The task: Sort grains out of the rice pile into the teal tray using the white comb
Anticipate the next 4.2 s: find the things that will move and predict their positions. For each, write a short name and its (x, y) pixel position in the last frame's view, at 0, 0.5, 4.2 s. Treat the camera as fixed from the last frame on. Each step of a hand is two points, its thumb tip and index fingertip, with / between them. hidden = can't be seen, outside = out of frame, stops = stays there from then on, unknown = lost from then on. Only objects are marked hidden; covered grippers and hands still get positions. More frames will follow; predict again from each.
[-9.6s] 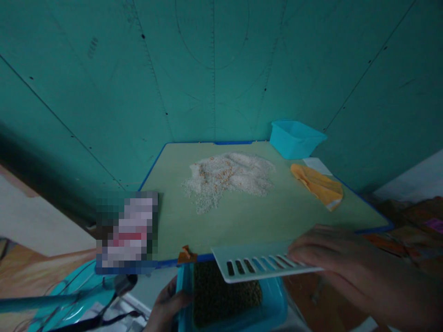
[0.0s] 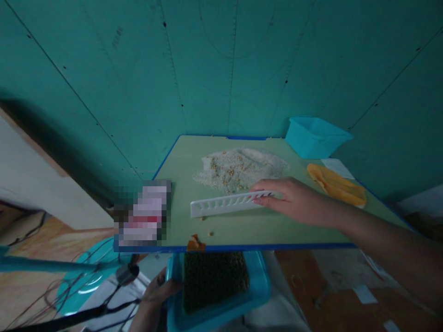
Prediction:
white slotted comb: (232, 204) (249, 229) (259, 174)
teal tray of dark grains: (217, 285) (226, 290) (243, 281)
left hand: (187, 282)/(186, 265) (193, 288)/(190, 262) (198, 276)/(191, 258)
right hand: (258, 202)/(246, 199) (275, 224)/(263, 225) (275, 176)/(273, 170)

